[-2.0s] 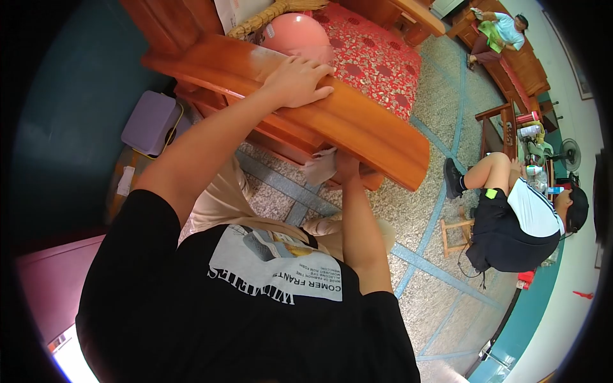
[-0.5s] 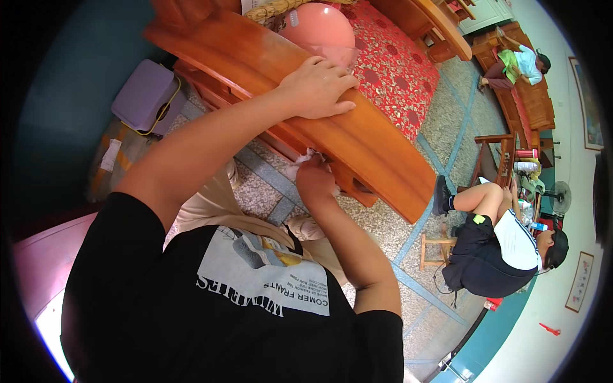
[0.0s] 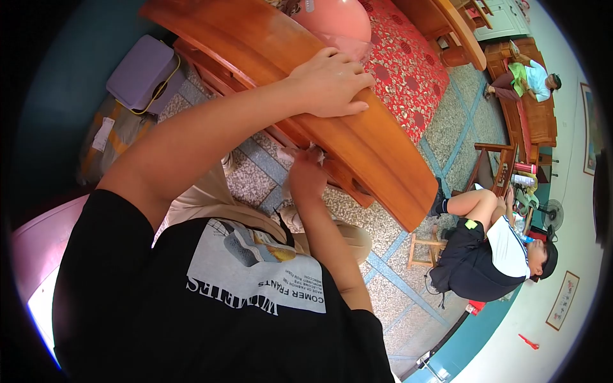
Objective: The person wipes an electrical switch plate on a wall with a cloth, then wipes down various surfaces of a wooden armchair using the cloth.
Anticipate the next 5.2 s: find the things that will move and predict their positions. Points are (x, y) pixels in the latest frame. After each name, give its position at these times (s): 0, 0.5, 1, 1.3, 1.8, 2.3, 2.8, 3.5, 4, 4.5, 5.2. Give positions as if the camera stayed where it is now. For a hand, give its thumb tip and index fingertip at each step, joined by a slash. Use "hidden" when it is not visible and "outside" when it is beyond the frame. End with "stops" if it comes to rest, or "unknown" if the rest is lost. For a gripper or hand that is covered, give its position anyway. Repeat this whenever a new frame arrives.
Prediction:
frayed light gray cloth: (295, 154) (293, 153) (290, 152) (299, 174) (277, 175) (329, 209) (337, 160) (187, 28) (335, 118) (248, 18) (396, 172)
left hand: (362, 99)/(369, 79) (364, 98)/(369, 77) (360, 98)/(367, 76) (360, 93)/(368, 77) (358, 85)/(368, 76) (361, 82)/(365, 69) (322, 163)/(335, 142) (248, 11)/(247, 4) (377, 158)/(383, 150) (274, 3)/outside (419, 202)/(427, 196)
right hand: (298, 157)/(303, 156) (304, 161)/(306, 149) (302, 152)/(306, 150) (311, 161)/(313, 150) (297, 160)/(298, 148) (368, 198)/(359, 185) (372, 173)/(360, 155) (415, 157)/(411, 150) (431, 169)/(432, 158) (435, 174)/(439, 164) (451, 248)/(458, 241)

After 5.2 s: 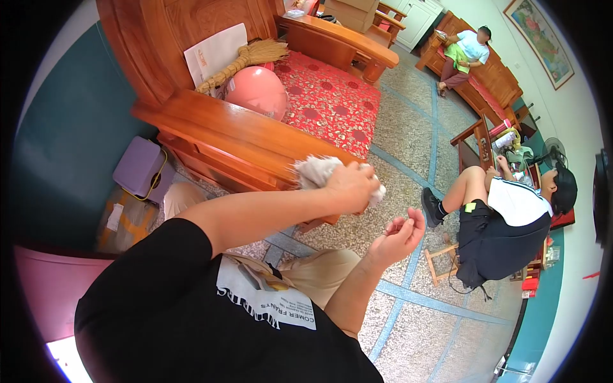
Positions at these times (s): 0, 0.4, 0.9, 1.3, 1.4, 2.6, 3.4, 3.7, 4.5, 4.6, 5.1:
frayed light gray cloth: (328, 175) (330, 181) (284, 164) (306, 170) (321, 170) hidden (271, 154) (272, 151) (171, 105) (173, 102) (192, 108)
left hand: (363, 191)/(369, 183) (359, 207)/(368, 202) (296, 165)/(307, 159) (338, 180)/(347, 173) (356, 181)/(363, 174) unknown
right hand: (413, 215)/(418, 205) (476, 291)/(494, 264) (463, 295)/(484, 284) (433, 229)/(426, 212) (429, 228)/(425, 213) (333, 221)/(335, 206) (321, 191)/(323, 181) (343, 159)/(346, 151) (328, 160)/(334, 154) stops

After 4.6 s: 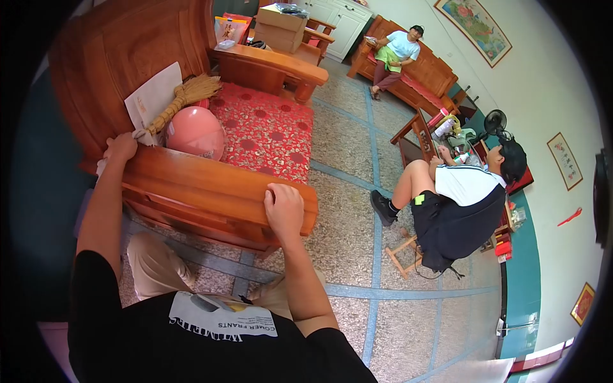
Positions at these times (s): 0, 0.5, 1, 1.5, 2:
frayed light gray cloth: (119, 153) (137, 159) (256, 191) (257, 214) (204, 247)
left hand: (130, 137)/(129, 137) (155, 152)/(145, 150) (295, 203)/(298, 189) (271, 250)/(282, 250) (200, 235)/(212, 231)
right hand: (269, 190)/(272, 184) (266, 191)/(269, 185) (308, 200)/(322, 187) (338, 233)/(349, 221) (263, 202)/(265, 193)

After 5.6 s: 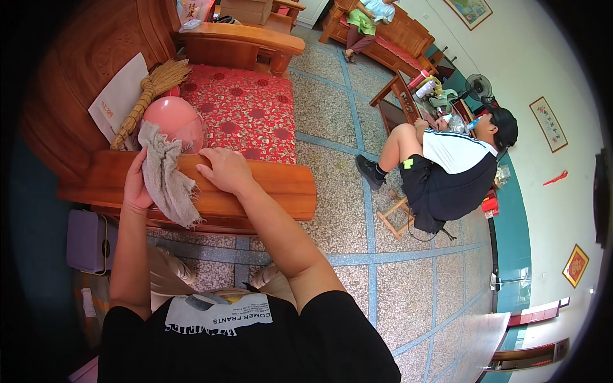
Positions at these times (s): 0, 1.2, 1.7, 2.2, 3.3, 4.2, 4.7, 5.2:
frayed light gray cloth: (169, 177) (174, 177) (192, 190) (240, 224) (240, 184) (268, 182) (250, 203) (246, 195)
left hand: (146, 145)/(165, 139) (157, 148)/(173, 141) (179, 181)/(192, 167) (203, 208)/(209, 182) (193, 158)/(194, 131) (243, 188)/(240, 149) (198, 166)/(210, 151) (202, 164)/(198, 153)

